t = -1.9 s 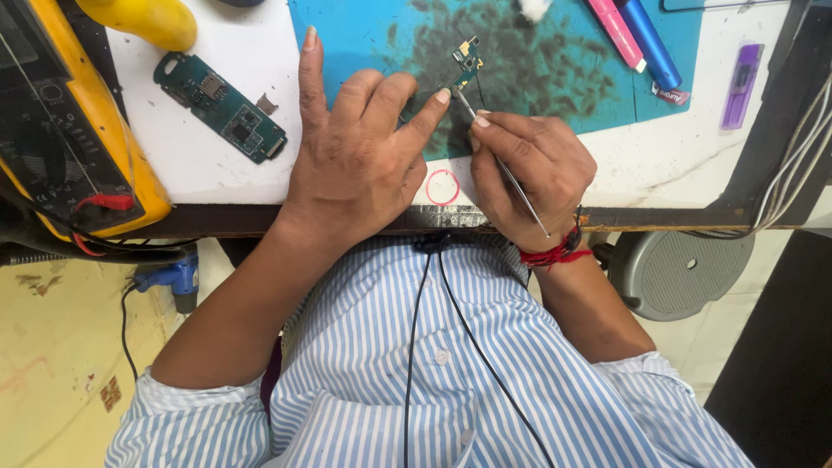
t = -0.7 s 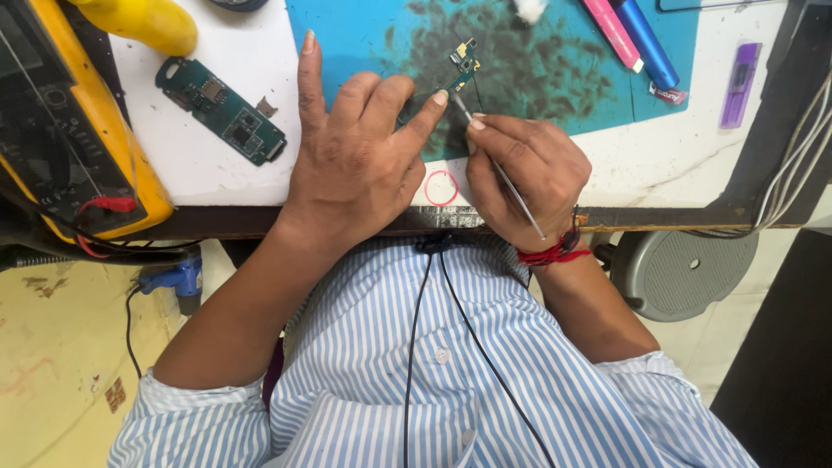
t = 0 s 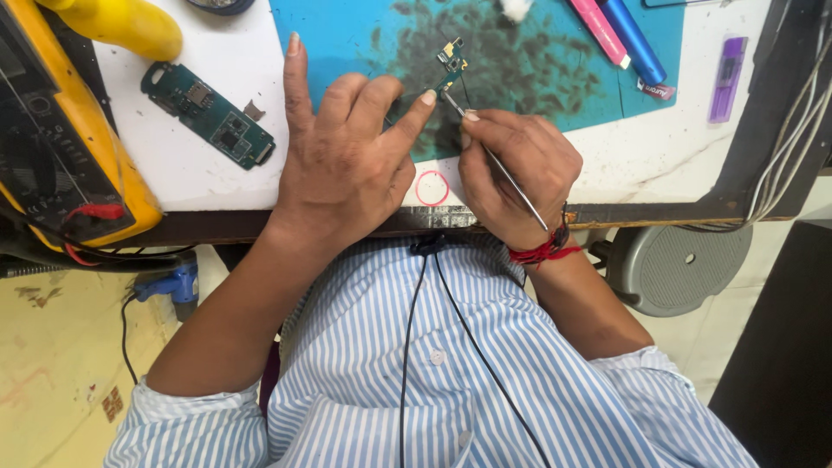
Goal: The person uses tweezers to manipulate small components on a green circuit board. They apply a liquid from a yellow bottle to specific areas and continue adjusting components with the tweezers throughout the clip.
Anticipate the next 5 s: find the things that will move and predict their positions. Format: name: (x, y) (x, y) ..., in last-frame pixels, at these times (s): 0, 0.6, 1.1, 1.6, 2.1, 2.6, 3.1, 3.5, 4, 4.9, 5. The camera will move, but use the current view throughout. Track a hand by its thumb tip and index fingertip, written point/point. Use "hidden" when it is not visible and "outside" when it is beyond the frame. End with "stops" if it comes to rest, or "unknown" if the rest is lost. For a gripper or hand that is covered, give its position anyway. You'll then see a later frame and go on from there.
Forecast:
metal tweezers: (494, 160) (492, 160) (486, 166) (491, 162) (484, 162) (477, 168) (473, 175) (469, 185) (484, 167) (466, 177) (468, 187)
green circuit board with long narrow arm: (445, 81) (443, 80) (444, 82) (446, 82) (444, 82) (433, 96) stops
left hand: (405, 148)/(422, 102) (401, 149)/(421, 103) (402, 148)/(419, 103) (404, 149)/(421, 103) (402, 151)/(421, 105) (397, 140)/(410, 78) (397, 141)/(405, 76) stops
right hand: (471, 140)/(470, 124) (468, 138)/(468, 124) (462, 141)/(462, 132) (465, 141)/(466, 128) (461, 138)/(459, 125) (459, 143)/(456, 127) (452, 154)/(448, 135) (453, 172)/(445, 152) (458, 145)/(459, 129) (454, 163)/(451, 142) (451, 166)/(447, 148)

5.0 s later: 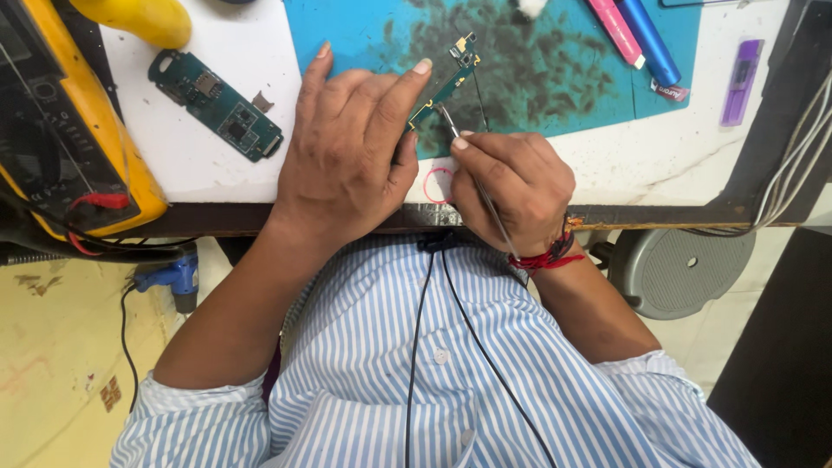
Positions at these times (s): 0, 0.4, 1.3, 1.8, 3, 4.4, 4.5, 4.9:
metal tweezers: (478, 183) (468, 191) (514, 180) (508, 173) (534, 135) (544, 125) (547, 126) (529, 140)
green circuit board with long narrow arm: (443, 91) (444, 92) (446, 92) (444, 91) (443, 94) (444, 95) (444, 94) (424, 98)
left hand: (409, 137)/(415, 69) (411, 136)/(417, 68) (414, 136)/(417, 127) (411, 134)/(419, 106) (414, 144)/(416, 116) (414, 141)/(417, 116) (414, 142)/(417, 117) (376, 125)/(393, 108)
right hand: (461, 162)/(459, 143) (444, 172)/(442, 152) (477, 173)/(484, 153) (463, 169)/(469, 148) (501, 115)/(512, 103) (512, 101)/(522, 84) (514, 103)/(526, 87) (508, 123)/(512, 100)

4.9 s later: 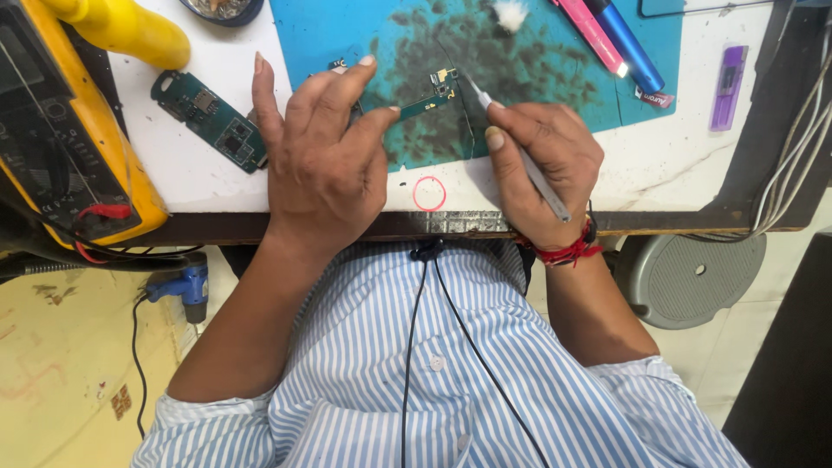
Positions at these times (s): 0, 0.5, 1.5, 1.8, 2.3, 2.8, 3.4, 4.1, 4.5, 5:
metal tweezers: (515, 147) (492, 156) (495, 162) (494, 160) (530, 145) (517, 143) (494, 145) (490, 143) stops
green circuit board with long narrow arm: (413, 109) (407, 110) (407, 110) (403, 106) (405, 84) (382, 75) (369, 76) (385, 87) (386, 88) (373, 86)
yellow squeeze bottle: (123, 29) (123, 29) (123, 29) (123, 29) (123, 29) (123, 29) (189, 42) (358, 42) (360, 44) (106, 18)
left hand: (369, 135)/(384, 119) (427, 143)/(427, 110) (427, 142)/(429, 110) (430, 139)/(430, 103) (445, 110)/(435, 63) (382, 132)/(391, 90) (228, 62)/(161, 12) (314, 52)/(323, 38) (316, 53)/(327, 39) (163, 44)/outside
right hand: (495, 131)/(497, 109) (471, 143)/(469, 121) (477, 148)/(474, 129) (476, 146)/(471, 126) (510, 132)/(515, 111) (495, 135)/(507, 116) (470, 143)/(473, 124) (461, 143)/(465, 120) stops

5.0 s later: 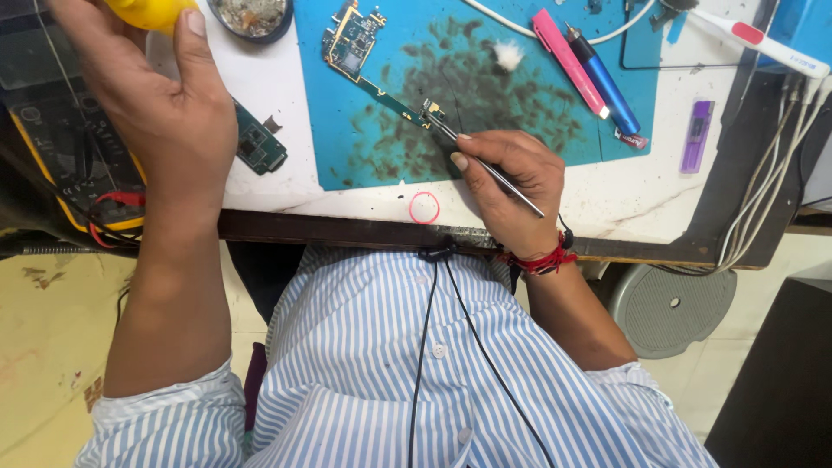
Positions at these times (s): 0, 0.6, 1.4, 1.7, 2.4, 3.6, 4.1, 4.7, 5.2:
metal tweezers: (484, 165) (483, 166) (499, 169) (501, 161) (498, 168) (485, 168) (486, 170) (494, 171) (493, 172)
left hand: (198, 40)/outside (201, 62)/(87, 21) (428, 139)/(426, 116) (421, 127)/(421, 108) (427, 135)/(433, 116) (398, 138)/(411, 118) stops
right hand: (459, 160)/(463, 142) (459, 161)/(464, 143) (474, 168)/(480, 149) (480, 164)/(489, 143) (471, 166)/(477, 146) (461, 161)/(466, 145) (462, 163)/(466, 149) (470, 159)/(474, 148) (470, 162)/(473, 148)

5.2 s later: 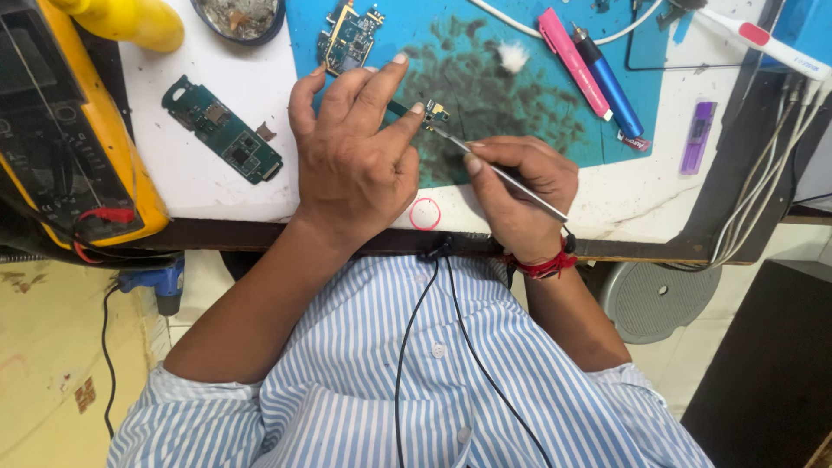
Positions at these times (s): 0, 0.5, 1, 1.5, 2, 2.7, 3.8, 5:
right hand: (474, 162)/(478, 149) (479, 155)/(485, 140) (471, 154)/(476, 140) (473, 150)/(479, 131) (477, 153)/(479, 139) (482, 150)/(488, 137) (481, 150)/(485, 139) (483, 155)/(486, 144)

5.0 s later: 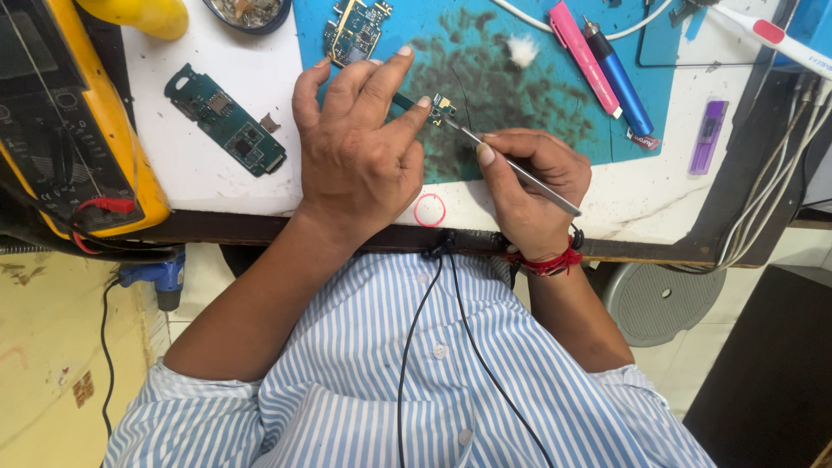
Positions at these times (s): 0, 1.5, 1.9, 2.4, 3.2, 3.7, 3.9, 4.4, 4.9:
right hand: (487, 151)/(491, 141) (500, 149)/(505, 133) (497, 170)/(499, 147) (497, 159)/(507, 134) (483, 164)/(488, 146) (486, 167)/(492, 148) (494, 163)/(500, 147) (493, 161)/(497, 145) (504, 158)/(511, 145)

